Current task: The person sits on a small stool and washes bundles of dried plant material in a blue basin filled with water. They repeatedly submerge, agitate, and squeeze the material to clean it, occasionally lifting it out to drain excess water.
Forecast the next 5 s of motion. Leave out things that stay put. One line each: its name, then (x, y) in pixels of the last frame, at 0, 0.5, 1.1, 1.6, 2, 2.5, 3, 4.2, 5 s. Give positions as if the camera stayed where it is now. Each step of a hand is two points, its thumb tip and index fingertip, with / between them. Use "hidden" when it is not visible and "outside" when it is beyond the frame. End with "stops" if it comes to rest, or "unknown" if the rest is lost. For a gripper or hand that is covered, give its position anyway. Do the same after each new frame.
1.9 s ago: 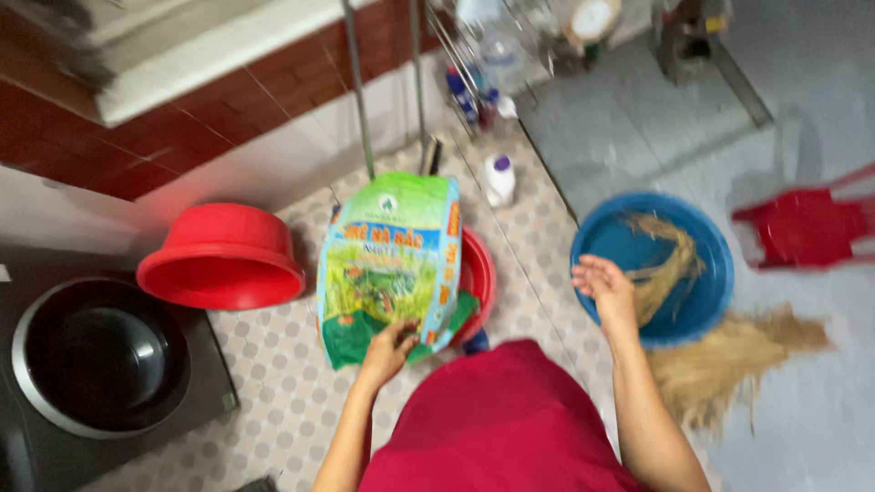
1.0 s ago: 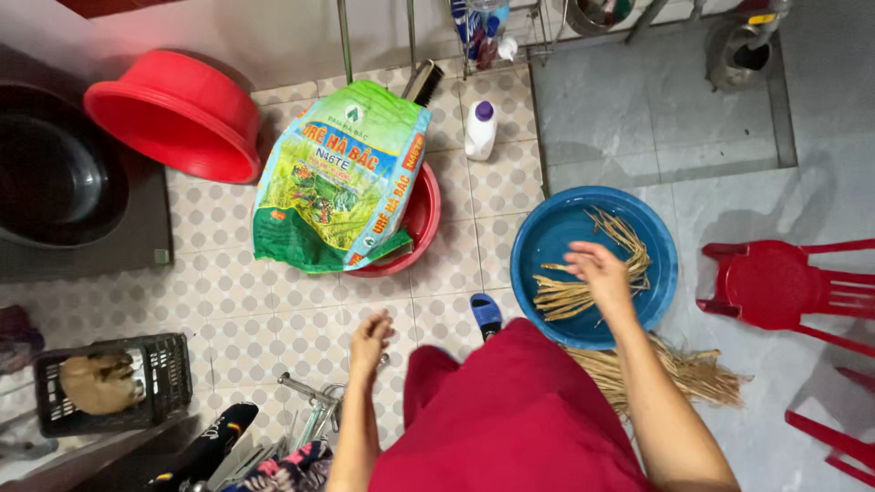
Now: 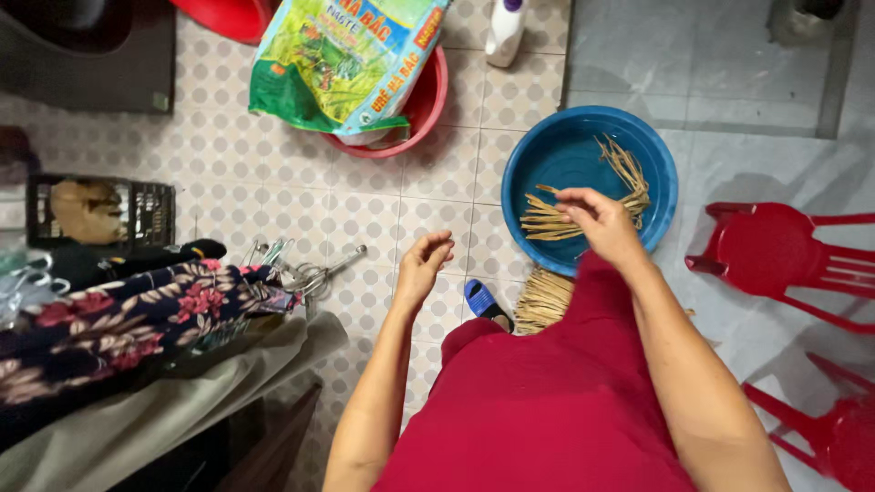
left hand: (445, 250)/(447, 237) (509, 254)/(506, 246) (632, 268)/(621, 264) (669, 257)/(659, 251) (632, 271)/(623, 268) (601, 233)/(595, 234) (553, 229)/(552, 240) (549, 227)/(548, 211) (551, 224)/(550, 208)
right hand: (575, 208)/(566, 195) (734, 176)/(721, 166) outside (788, 135)/(771, 133) (706, 168)/(693, 169) (625, 174)/(619, 174) (616, 224)/(602, 205) (565, 229)/(555, 217) (558, 198)/(550, 192)

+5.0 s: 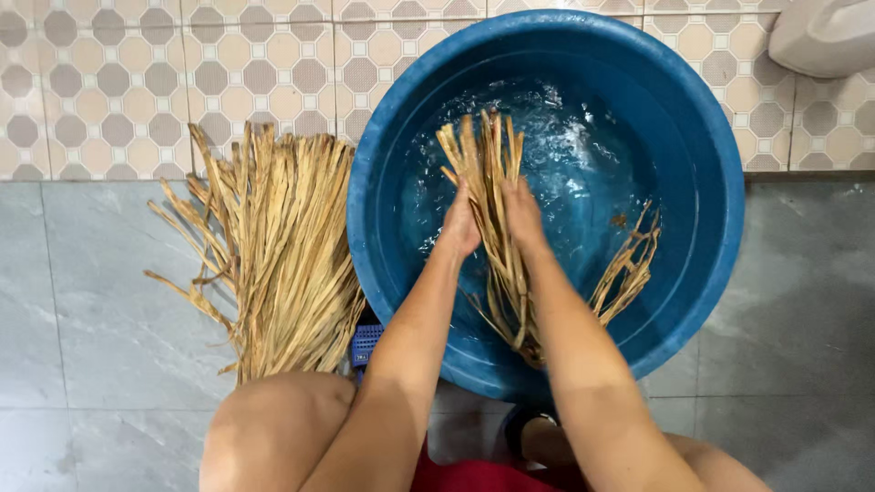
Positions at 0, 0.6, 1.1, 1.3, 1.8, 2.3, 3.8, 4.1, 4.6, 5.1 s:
bundle of dried plant stalks: (511, 284) (486, 291) (497, 284) (505, 275) (510, 270) (529, 238) (484, 267) (489, 255) (456, 276) (478, 309)
left hand: (459, 179)/(489, 181) (470, 209)/(502, 203) (458, 199)/(497, 195) (505, 210)/(515, 211) (527, 195)/(521, 196) (527, 183)/(526, 183) (469, 222)/(462, 232) (497, 238)/(480, 243) (514, 251)/(505, 244) (529, 301)/(520, 292)
right hand: (514, 182)/(521, 175) (477, 221)/(489, 207) (470, 233)/(489, 206) (500, 220)/(506, 198) (496, 289)/(490, 253) (527, 265)/(538, 236) (524, 285)/(530, 274) (545, 260)/(537, 248) (527, 238)/(534, 227) (552, 231)/(550, 226)

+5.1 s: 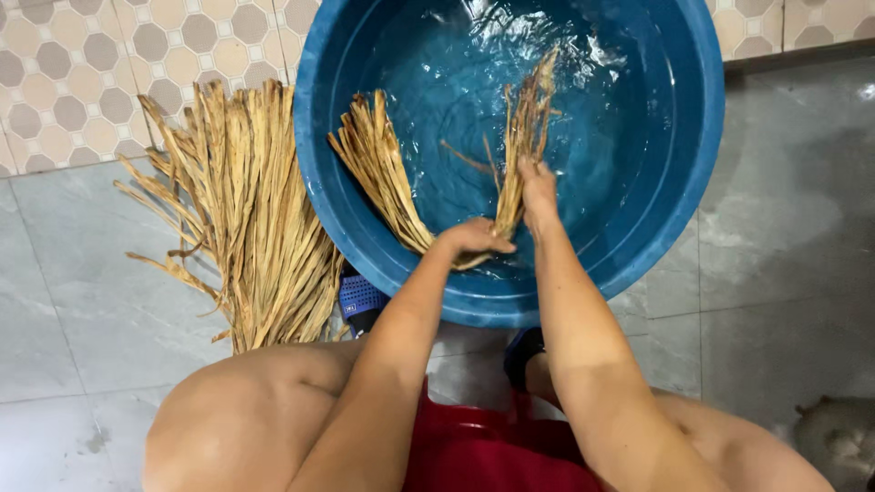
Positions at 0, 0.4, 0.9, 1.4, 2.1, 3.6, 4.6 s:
bundle of dried plant stalks: (458, 254) (454, 267) (465, 265) (470, 260) (486, 263) (528, 167) (509, 94)
left hand: (512, 241)/(504, 235) (479, 142)/(504, 152) (472, 142)/(498, 147) (476, 157)/(486, 166) (530, 186)/(534, 187) (478, 225)/(471, 152) (511, 146)/(511, 144)
right hand: (525, 163)/(524, 160) (487, 168)/(488, 162) (480, 161)/(493, 132) (550, 157)/(545, 163) (536, 150)/(532, 145) (606, 148)/(630, 143) (537, 165)/(521, 162)

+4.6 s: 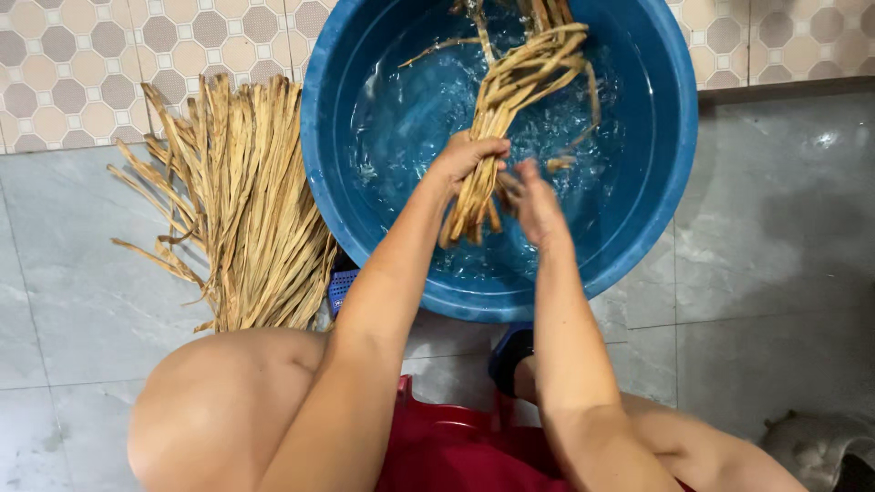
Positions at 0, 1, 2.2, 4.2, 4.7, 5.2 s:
bundle of dried plant stalks: (503, 96) (472, 113) (525, 148) outside (720, 96) (709, 90)
left hand: (504, 145)/(503, 143) (474, 169)/(482, 178) (571, 239)/(564, 207) outside outside (328, 43)/(331, 31)
right hand: (527, 163)/(512, 162) (462, 217)/(462, 213) (526, 207)/(535, 211) (798, 58)/(835, 20) (661, 212)/(661, 218) (643, 213)/(634, 214)

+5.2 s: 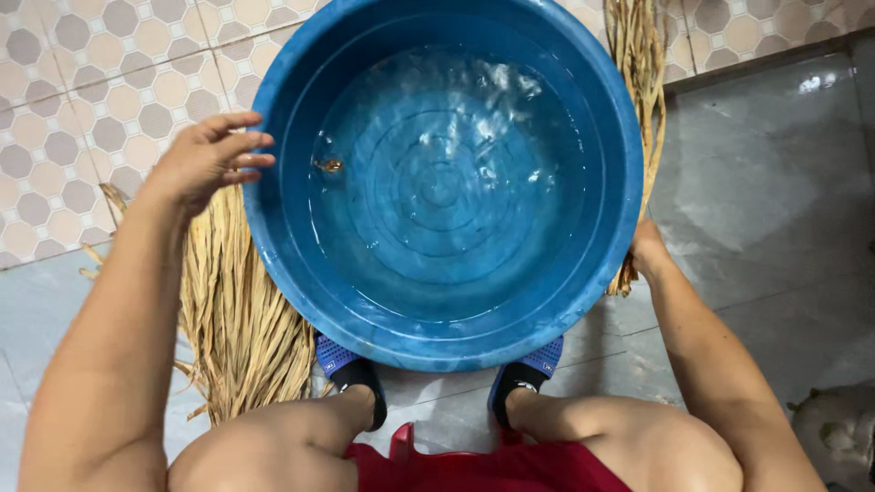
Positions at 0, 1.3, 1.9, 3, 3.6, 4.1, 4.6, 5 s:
blue plastic basin: (443, 175) (435, 191) (406, 208) (407, 201) (407, 201) (409, 206) (410, 207) (420, 192)
bundle of dried plant stalks: (645, 102) (623, 60) (615, 65) (584, 66) stops
left hand: (253, 135)/(257, 119) (273, 262)/(254, 237) (248, 279)/(236, 263) (245, 372)/(224, 363) (302, 376)/(268, 355) (255, 388)/(222, 365) (225, 407)/(170, 386) (225, 394)/(197, 393)
right hand: (617, 220)/(609, 221) (603, 180)/(589, 186) (603, 159)/(607, 150) (624, 189)/(630, 177) (427, 301)/(424, 271) (404, 391)/(396, 364) (399, 402)/(392, 362) (411, 332)/(409, 312)

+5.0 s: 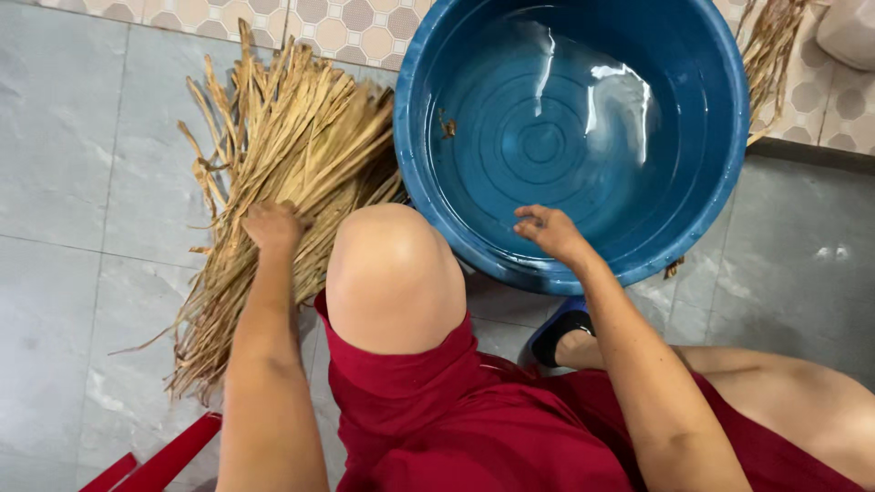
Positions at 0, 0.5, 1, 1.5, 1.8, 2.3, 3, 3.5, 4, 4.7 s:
bundle of dried plant stalks: (273, 212) (202, 84) (470, 12) (544, 85) (539, 104) (538, 119) (548, 89) (539, 99) (543, 120) (600, 138)
left hand: (308, 222)/(283, 210) (227, 121)/(215, 86) (492, 27)/(487, 32) (572, 105)/(590, 87) (547, 163)/(518, 170) (520, 184)/(519, 197) (530, 132)/(556, 145) (549, 164)/(550, 175) (538, 193)/(536, 201) (539, 220)/(535, 213)
right hand: (518, 229)/(517, 215) (544, 190)/(542, 175) (564, 154)/(639, 64) (545, 178)/(562, 156) (552, 173)/(555, 173) (550, 177)/(550, 189) (547, 132)/(567, 124) (543, 166)/(538, 171) (553, 171)/(547, 180) (566, 171)/(564, 169)

